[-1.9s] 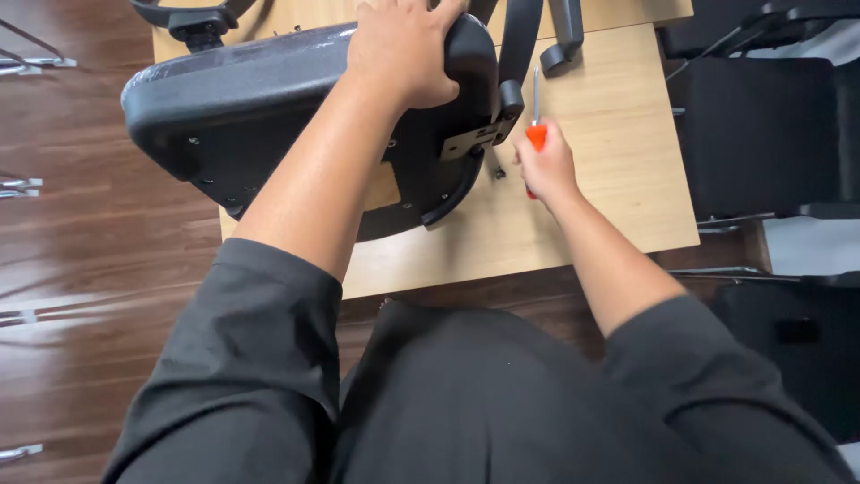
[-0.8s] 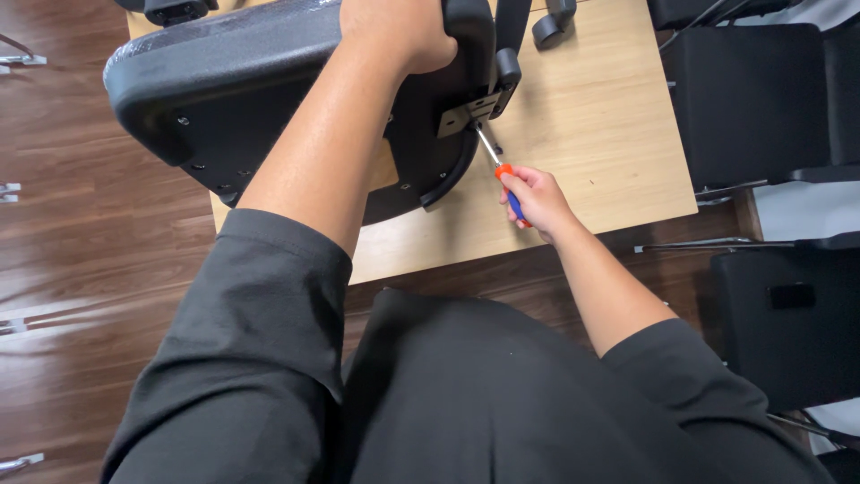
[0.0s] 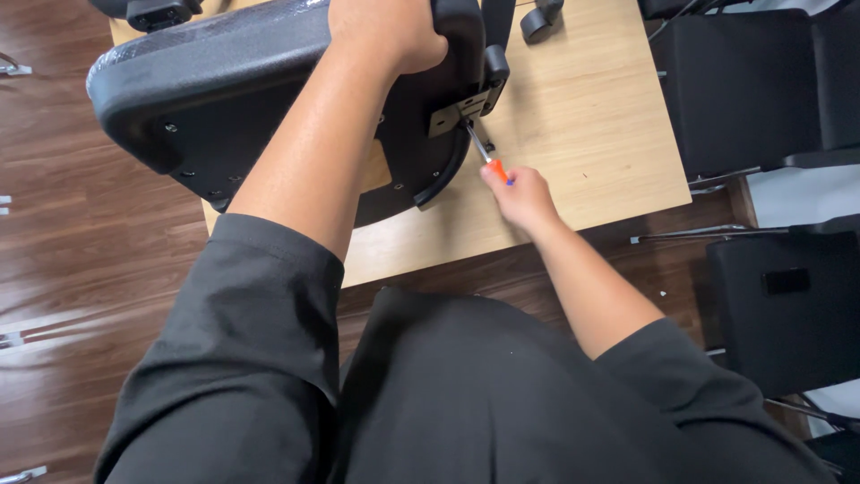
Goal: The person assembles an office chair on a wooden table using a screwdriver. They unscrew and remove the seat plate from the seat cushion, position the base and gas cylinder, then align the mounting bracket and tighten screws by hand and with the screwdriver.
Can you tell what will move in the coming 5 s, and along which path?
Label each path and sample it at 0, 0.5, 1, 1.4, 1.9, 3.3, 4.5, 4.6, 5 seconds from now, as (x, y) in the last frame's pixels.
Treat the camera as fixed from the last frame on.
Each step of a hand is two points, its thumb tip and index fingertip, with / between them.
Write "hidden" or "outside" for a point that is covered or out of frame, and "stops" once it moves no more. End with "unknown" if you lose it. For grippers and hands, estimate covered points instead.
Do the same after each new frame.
orange and blue screwdriver: (494, 168) (498, 171) (501, 168) (503, 169) (502, 166) (509, 169) stops
black loop armrest with metal bracket: (497, 35) (500, 36) (506, 37) (510, 39) (511, 38) (520, 38) (522, 43) stops
left hand: (429, 42)/(413, 18) (433, 45)/(418, 23) (436, 42)/(422, 21) (437, 46)/(427, 12) (437, 38)/(428, 7) (439, 37)/(429, 11) (438, 40)/(427, 19) stops
right hand: (484, 171)/(502, 194) (487, 177)/(508, 174) (494, 175)/(511, 173) (506, 167)/(509, 191) (512, 158)/(498, 178) (502, 184)/(520, 168) (514, 188)/(527, 168) (509, 186)/(524, 168) (504, 177)/(526, 171)

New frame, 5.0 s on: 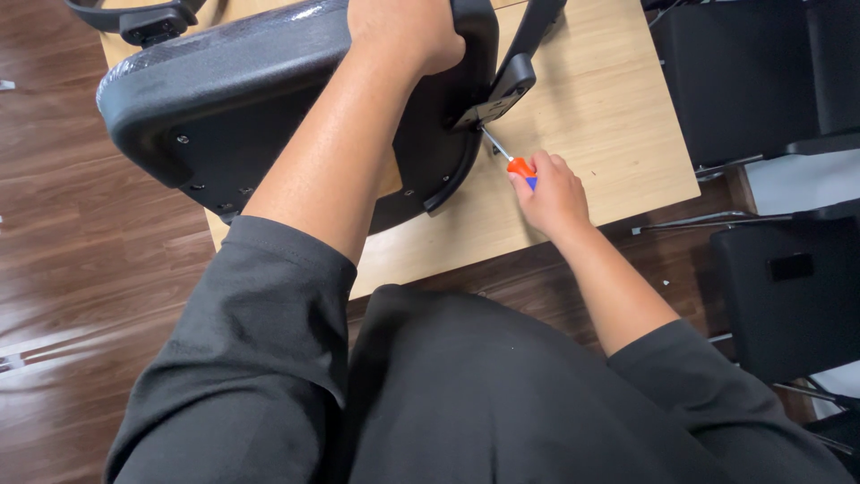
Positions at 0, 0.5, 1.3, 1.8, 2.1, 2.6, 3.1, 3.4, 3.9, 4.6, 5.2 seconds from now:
orange and blue screwdriver: (519, 167) (526, 167) (553, 119) (530, 107) (528, 118) (556, 145) (567, 148) (554, 167) (555, 174) (554, 175) (580, 172)
black chair seat cushion: (300, 113) (299, 115) (306, 119) (292, 121) (287, 122) (295, 129) (304, 125) (317, 121) (332, 120) (343, 122) (348, 154)
black loop armrest with metal bracket: (527, 43) (534, 48) (544, 50) (536, 52) (546, 48) (568, 54) (582, 62) (576, 79) (577, 89) (579, 92) (585, 85)
left hand: (445, 41)/(430, 21) (443, 38)/(429, 19) (443, 45)/(434, 26) (442, 55)/(452, 16) (451, 55)/(456, 15) (449, 54)/(448, 29) (445, 59)/(440, 35) (452, 61)/(446, 30) (465, 66)/(450, 40) (468, 71)/(453, 44) (433, 65)/(443, 25)
right hand: (511, 175)/(531, 169) (517, 178)/(534, 168) (554, 76)/(536, 106) (500, 108)/(500, 106) (499, 116)/(504, 112) (530, 137)/(535, 135) (556, 132)/(551, 123) (548, 150)/(544, 141) (549, 159)/(543, 147) (549, 161)/(540, 160) (562, 158)/(559, 167)

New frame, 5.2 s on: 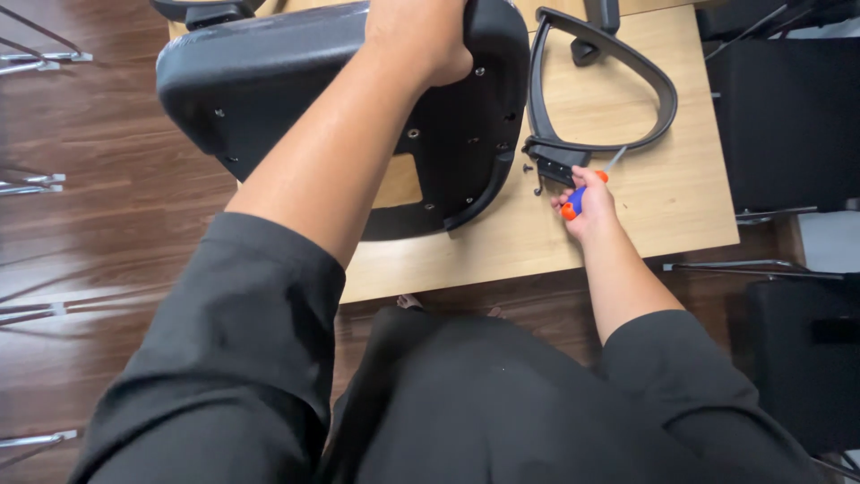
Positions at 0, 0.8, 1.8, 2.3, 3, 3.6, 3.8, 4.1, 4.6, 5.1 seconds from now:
orange and blue screwdriver: (595, 181) (625, 165) (671, 79) (691, 63) (345, 5) (278, 36) (326, 69) (332, 86) (333, 94) (339, 93)
black chair seat cushion: (349, 118) (383, 129) (376, 118) stops
black loop armrest with metal bracket: (595, 94) (595, 94) (609, 74) (596, 55) outside outside outside outside outside outside
left hand: (448, 53)/(460, 15) (467, 54)/(471, 39) (563, 94)/(526, 78) (541, 77)/(514, 73) (248, 36)/(254, 40) outside outside (275, 23)/outside (283, 54)/(298, 9) (272, 66)/(298, 27)
right hand: (578, 166)/(575, 176) (611, 172)/(612, 179) (658, 83)/(679, 73) (684, 74)/(692, 66) (341, 41)/outside (258, 16)/(268, 43) (308, 37)/(308, 58) (305, 88)/(316, 83) (312, 96)/(319, 97) (320, 94)/(324, 99)

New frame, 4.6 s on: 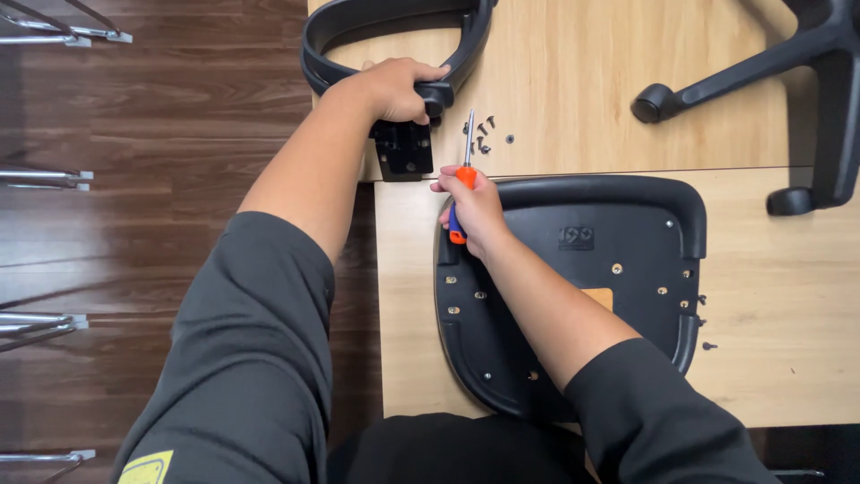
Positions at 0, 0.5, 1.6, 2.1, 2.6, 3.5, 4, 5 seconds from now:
orange and blue screwdriver: (465, 176) (463, 169) (481, 172) (499, 174) (505, 159) (827, 313) (679, 354) (616, 354)
black chair seat cushion: (570, 293) (570, 293) (570, 293) (570, 293) (570, 293) (576, 303) (465, 304) (445, 292)
black loop armrest with metal bracket: (396, 54) (392, 54) (381, 56) (385, 49) (396, 53) (372, 104) stops
left hand: (423, 125)/(447, 72) (398, 126)/(433, 83) (410, 136)/(414, 72) (420, 141)/(429, 77) (431, 125)/(424, 52) (534, 256)/(538, 220) (352, 281)/(309, 263) (327, 276)/(314, 272)
right hand: (444, 176)/(444, 171) (452, 174)/(449, 175) (471, 171)/(470, 175) (481, 173)/(479, 177) (488, 171)/(486, 174) (717, 267)/(720, 263) (576, 267)/(587, 259) (576, 269)/(580, 258)

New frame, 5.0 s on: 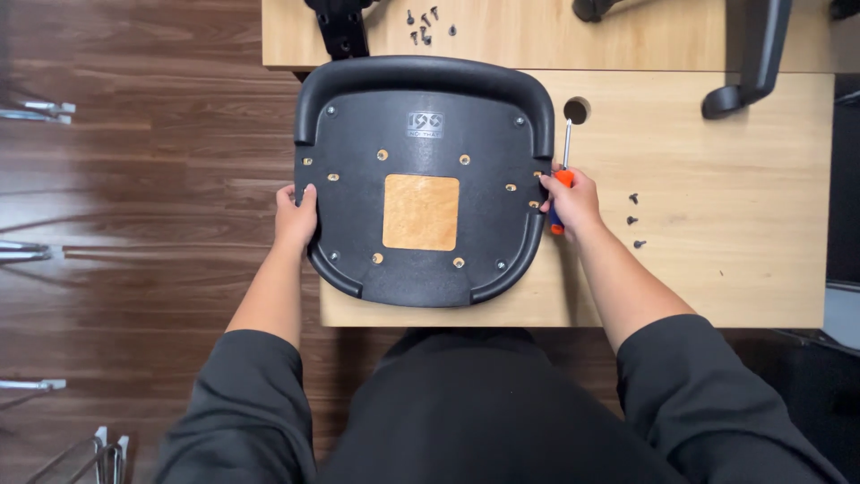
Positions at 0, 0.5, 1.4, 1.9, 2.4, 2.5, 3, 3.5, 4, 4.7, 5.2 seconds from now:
orange and blue screwdriver: (563, 177) (708, 196) (701, 179) (716, 148) stops
black chair seat cushion: (422, 183) (479, 177) stops
three small black screws: (634, 221) (634, 221) (675, 176) (669, 176) (738, 119) (745, 86) hidden hidden hidden hidden hidden
pile of small black screws: (426, 26) (426, 26) (426, 26) (426, 26) (426, 26) (426, 26) (426, 26) outside outside outside outside
left hand: (312, 186)/(299, 187) (584, 217)/(588, 178) (618, 200)/(604, 200) (615, 200)/(602, 198) (642, 136)/(627, 147) (647, 105)/(629, 114) (477, 30)/(474, 23) outside (455, 1)/(452, 11) outside outside
right hand: (544, 178)/(548, 171) (672, 200)/(677, 205) (647, 194)/(664, 184) (661, 192)/(670, 183) (661, 138)/(642, 143) (653, 102)/(620, 108) (520, 22)/(533, 40) (454, 40)/outside outside outside outside

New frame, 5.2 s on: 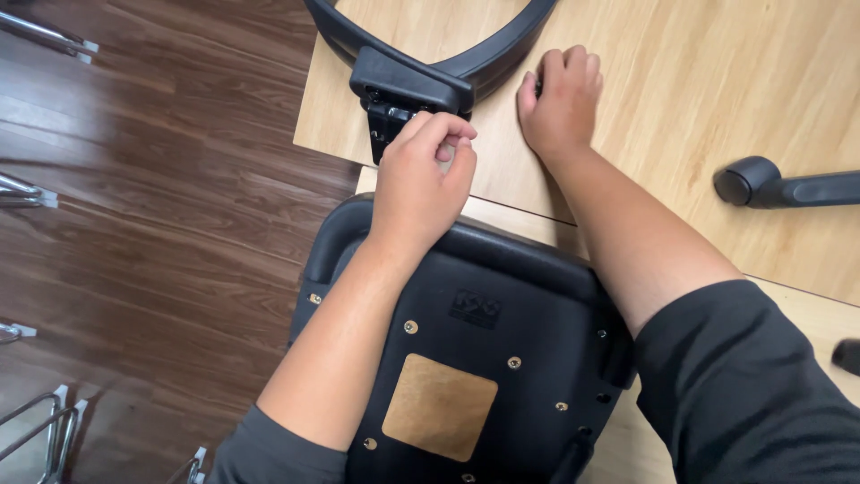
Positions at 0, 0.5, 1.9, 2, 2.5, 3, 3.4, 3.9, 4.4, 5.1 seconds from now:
orange and blue screwdriver: outside outside outside outside outside (712, 423) outside outside outside hidden
black chair seat cushion: (454, 360) (454, 360) (449, 356) (449, 362) (449, 348) outside stops
black loop armrest with metal bracket: (427, 34) (433, 40) (451, 34) stops
black wheeled chair base with backrest: (826, 188) (826, 188) (826, 188) (826, 188) (826, 188) (826, 188) outside outside outside outside
pile of small black screws: (543, 83) (539, 83) (559, 116) stops
left hand: (469, 144)/(470, 134) (424, 131)/(361, 96) (327, 256)/(308, 238) (320, 259)/(309, 247) (317, 255)/(289, 230) (848, 444)/outside outside outside outside unknown
right hand: (527, 78)/(539, 72) (528, 73)/(543, 66) (626, 254)/(628, 228) (608, 296)/(628, 257) (650, 297)/(687, 267) (673, 400)/(693, 394) (851, 457)/(842, 446) outside outside unknown

